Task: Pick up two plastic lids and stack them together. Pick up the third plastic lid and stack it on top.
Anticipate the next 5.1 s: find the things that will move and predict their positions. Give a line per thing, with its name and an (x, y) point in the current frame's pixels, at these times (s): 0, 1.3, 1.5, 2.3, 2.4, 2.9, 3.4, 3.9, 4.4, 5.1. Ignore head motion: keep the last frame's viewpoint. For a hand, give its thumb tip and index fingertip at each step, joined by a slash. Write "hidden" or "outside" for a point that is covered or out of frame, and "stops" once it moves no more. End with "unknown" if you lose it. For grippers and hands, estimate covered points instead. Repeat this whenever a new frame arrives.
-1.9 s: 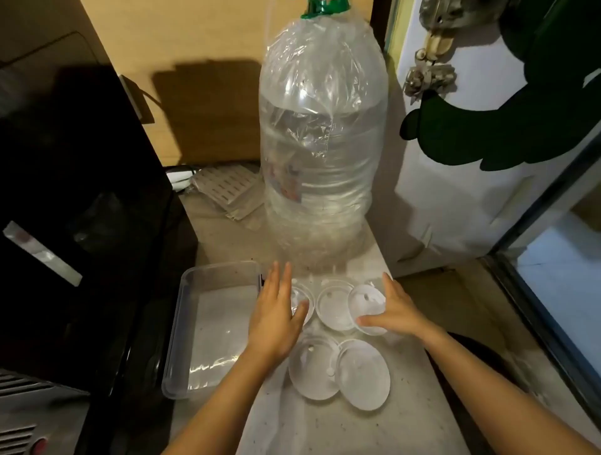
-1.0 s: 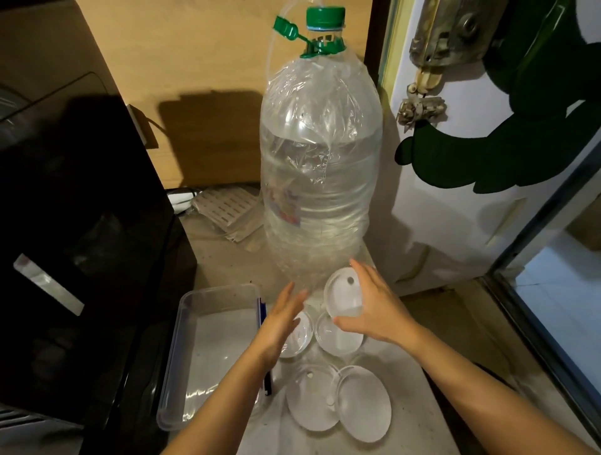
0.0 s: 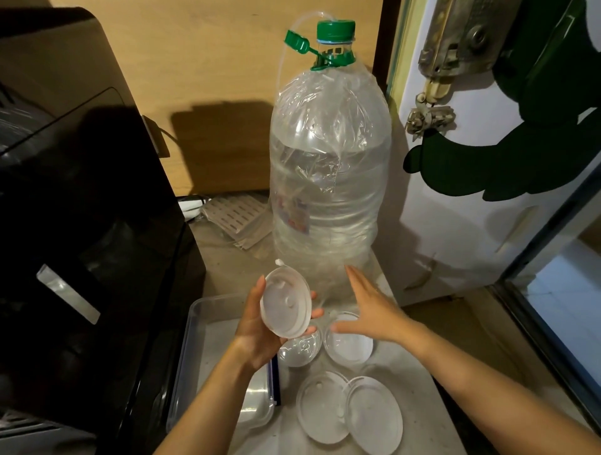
white plastic cup lid: (285, 302) (290, 297) (285, 292) (278, 291) (277, 292) (259, 288) (257, 289) (255, 285) (258, 285) hidden
white plastic cup lid: (348, 341) (337, 267) (313, 275) (295, 287) (293, 288) (267, 283) (265, 285) (263, 282) (264, 278) hidden
white plastic cup lid: (299, 345) (299, 345) (299, 345) (299, 345) (299, 345) (299, 345) (291, 342) (315, 294) (287, 262) (278, 274)
left hand: (265, 287)/(311, 283) (271, 276)/(313, 278) (271, 260)/(314, 272) (284, 279)/(315, 269) (283, 279)/(312, 267) (252, 273)/(280, 260) (249, 276)/(278, 261) (247, 268)/(272, 257) (258, 259)/(291, 249) (265, 271)/(295, 257)
right hand: (326, 324)/(345, 258) (316, 295)/(345, 232) (295, 302)/(322, 236) (278, 318)/(288, 244) (277, 317)/(286, 244) (291, 345)/(302, 281) (281, 366)/(298, 304) (311, 318)/(327, 262) (288, 307)/(290, 225) (284, 322)/(266, 237)

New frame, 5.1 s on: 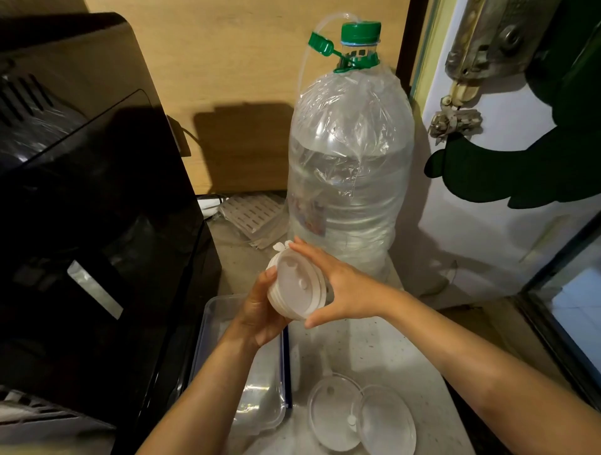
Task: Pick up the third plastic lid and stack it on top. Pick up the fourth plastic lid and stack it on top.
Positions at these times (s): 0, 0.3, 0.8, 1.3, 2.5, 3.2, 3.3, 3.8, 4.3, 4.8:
white plastic cup lid: (300, 283) (301, 296) (301, 308) (304, 339) (379, 451) outside outside hidden hidden hidden
white plastic cup lid: (387, 423) (387, 423) (387, 423) (387, 423) (391, 435) (384, 381) (372, 384) (361, 402) (333, 411) (298, 413)
left hand: (282, 275)/(312, 261) (284, 288)/(312, 271) (285, 299)/(315, 281) (287, 314)/(317, 293) (339, 393)/(355, 355) (350, 387)/(359, 341) (354, 388)/(360, 339) (365, 400)/(363, 336) (336, 392)/(336, 337) (294, 400)/(301, 342)
right hand: (299, 325)/(284, 240) (302, 337)/(283, 256) (306, 343)/(283, 264) (332, 369)/(326, 275) outside/(367, 369) (353, 385)/(352, 305) (340, 384)/(343, 306) (325, 391)/(329, 308) (318, 386)/(326, 304) (309, 432)/(348, 369)

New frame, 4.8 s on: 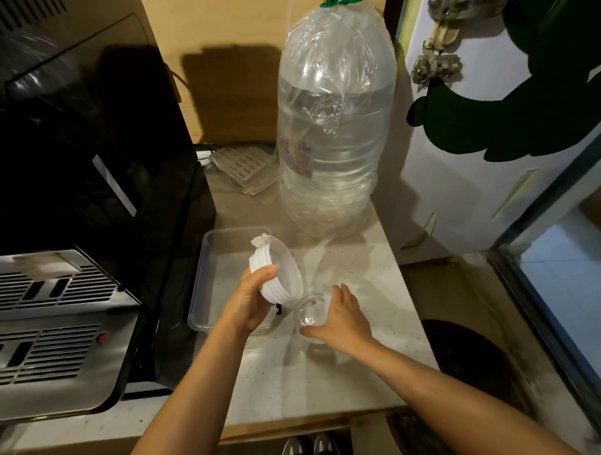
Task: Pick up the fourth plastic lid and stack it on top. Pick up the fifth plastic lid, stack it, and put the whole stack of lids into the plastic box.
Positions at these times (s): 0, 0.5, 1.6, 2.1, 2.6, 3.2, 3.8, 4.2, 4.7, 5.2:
white plastic cup lid: (285, 269) (270, 281) (256, 278) hidden hidden hidden hidden hidden hidden hidden
white plastic cup lid: (316, 317) (314, 315) (286, 266) (279, 267) (260, 251) (229, 240) (234, 254) (234, 265) (239, 272) (238, 273)
left hand: (282, 275)/(289, 252) (266, 285)/(277, 257) (258, 269)/(289, 247) (261, 270)/(288, 246) (250, 249)/(268, 233) (236, 231)/(201, 223) (224, 256)/(218, 246) (224, 267)/(218, 271) (223, 279)/(217, 279) (222, 278)/(218, 279)
right hand: (296, 327)/(330, 285) (296, 330)/(326, 288) (272, 298)/(276, 232) (268, 298)/(255, 226) (250, 287)/(236, 214) (228, 260)/(228, 212) (244, 250)/(236, 239) (241, 256)/(240, 251) (244, 261)/(249, 258) (250, 256)/(250, 254)

